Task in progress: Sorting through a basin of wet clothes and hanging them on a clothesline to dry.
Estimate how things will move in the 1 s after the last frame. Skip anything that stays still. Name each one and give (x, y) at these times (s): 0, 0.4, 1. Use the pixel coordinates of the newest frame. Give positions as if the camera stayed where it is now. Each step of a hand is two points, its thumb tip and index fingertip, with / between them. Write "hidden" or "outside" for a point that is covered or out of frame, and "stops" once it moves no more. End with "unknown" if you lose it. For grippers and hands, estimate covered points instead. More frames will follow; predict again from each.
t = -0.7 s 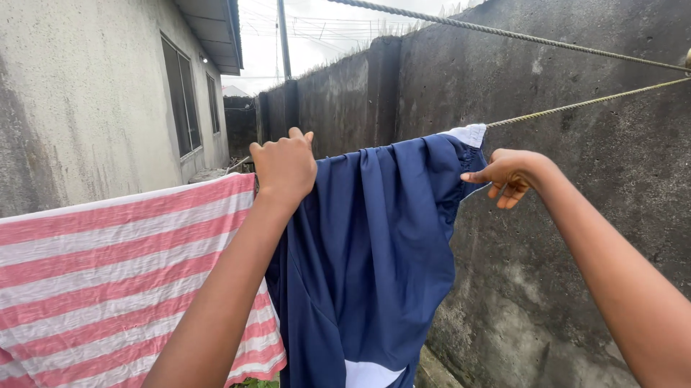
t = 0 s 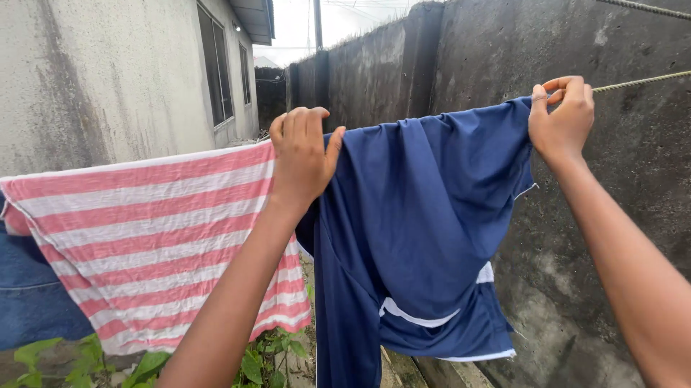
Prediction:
navy blue garment with white trim: (416, 226) (342, 187) (342, 187)
left hand: (343, 129)/(325, 113) (272, 297)/(260, 277) outside
right hand: (542, 94)/(552, 94) (366, 239)/(362, 238) outside

